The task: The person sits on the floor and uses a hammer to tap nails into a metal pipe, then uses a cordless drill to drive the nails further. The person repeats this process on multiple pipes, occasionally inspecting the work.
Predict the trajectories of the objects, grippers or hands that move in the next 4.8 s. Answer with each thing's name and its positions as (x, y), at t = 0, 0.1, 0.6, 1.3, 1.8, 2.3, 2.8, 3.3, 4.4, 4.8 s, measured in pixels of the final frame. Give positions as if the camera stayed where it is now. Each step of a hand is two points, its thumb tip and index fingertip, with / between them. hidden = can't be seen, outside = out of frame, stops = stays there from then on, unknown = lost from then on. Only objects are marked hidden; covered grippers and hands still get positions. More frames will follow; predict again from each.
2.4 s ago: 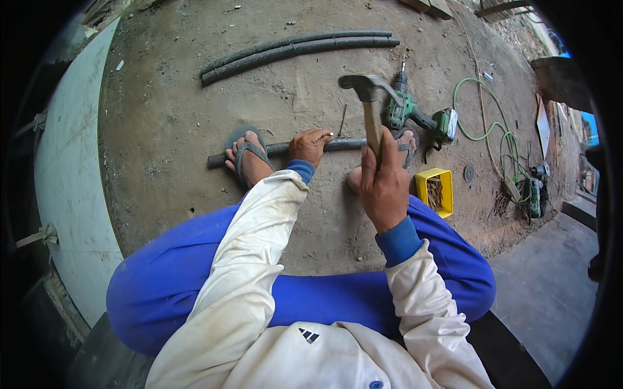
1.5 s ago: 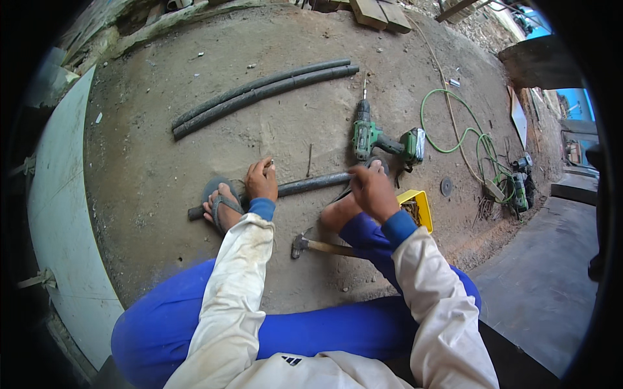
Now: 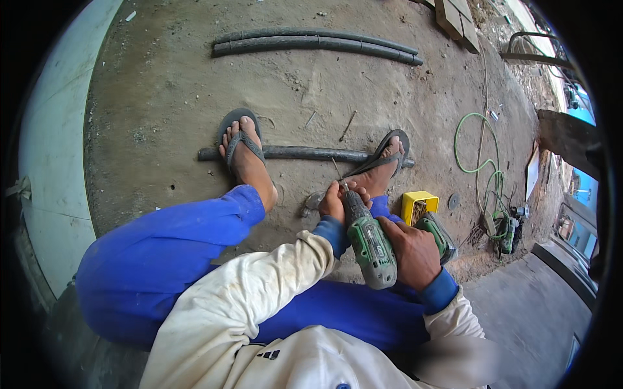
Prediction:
green cordless drill: (382, 245) (383, 245) (381, 245) (380, 239) (382, 237) (385, 237) (382, 231) (388, 218) (398, 186) (394, 201)
left hand: (333, 182)/(351, 184) (334, 181)/(349, 183) (335, 180)/(348, 183) (347, 180)/(360, 190) (362, 187)/(365, 194) (363, 186)/(365, 191) (362, 180)/(366, 188) (347, 168)/(363, 181) (345, 161)/(329, 142) (327, 158)/(327, 143)
right hand: (384, 248)/(382, 217) (383, 247)/(381, 216) (383, 245)/(378, 216) (381, 240)/(381, 219) (383, 238)/(382, 207) (382, 238)/(383, 214) (380, 238)/(382, 209) (380, 227)/(382, 202) (397, 209)/(396, 195) (389, 218)/(391, 202)

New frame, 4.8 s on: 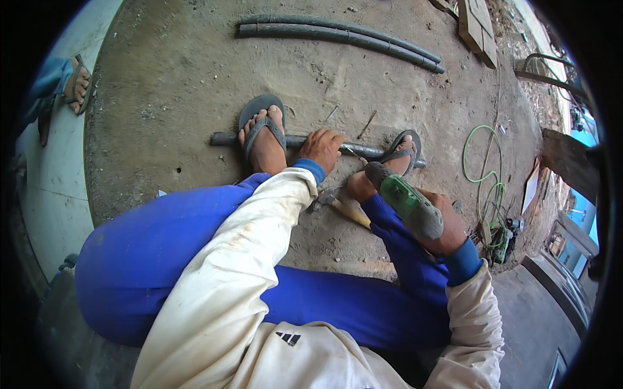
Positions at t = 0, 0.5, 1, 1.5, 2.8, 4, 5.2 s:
green cordless drill: (409, 204) (402, 215) (399, 225) (398, 218) (444, 229) (434, 195) (418, 213)
dark gray pipe: (322, 144) (320, 147) (319, 151) (319, 152) (320, 140) (374, 84) (378, 100)
left hand: (341, 154)/(342, 138) (332, 153)/(335, 143) (333, 155)/(336, 148) (333, 155)/(336, 148) (321, 146)/(327, 133) (364, 95)/(366, 78) (372, 117)/(368, 95)
right hand: (405, 220)/(407, 205) (396, 228)/(401, 209) (400, 226)/(404, 214) (398, 223)/(402, 209) (445, 240)/(447, 218) (416, 204)/(422, 178) (403, 214)/(408, 202)

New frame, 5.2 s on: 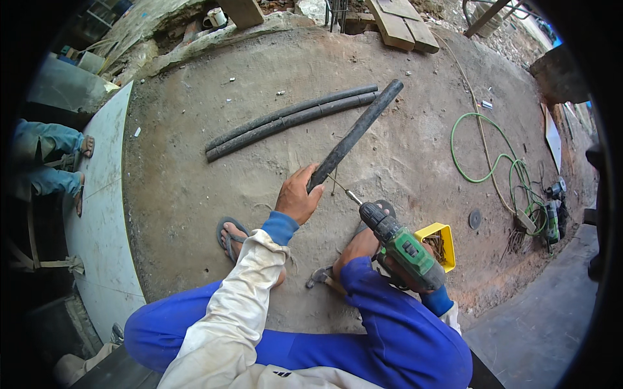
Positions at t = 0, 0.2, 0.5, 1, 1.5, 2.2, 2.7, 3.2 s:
green cordless drill: (404, 253) (401, 257) (407, 259) (413, 261) (415, 262) (415, 269) (414, 237) (404, 229)
dark gray pipe: (329, 165) (325, 180) (328, 178) (327, 178) (328, 177) (327, 183) (303, 180) (305, 201)
left hand: (324, 186)/(316, 167) (320, 202)/(312, 190) (321, 199)/(310, 190) (321, 199)/(311, 189) (322, 198)/(313, 190) (321, 201)/(312, 193) (303, 190)/(293, 179) (300, 210)/(300, 194)
right hand: (388, 260)/(389, 247) (384, 264)/(386, 253) (388, 264)/(391, 256) (390, 269)/(397, 258) (395, 269)/(402, 261) (398, 274)/(403, 269) (413, 254)/(424, 229) (412, 238)/(416, 224)

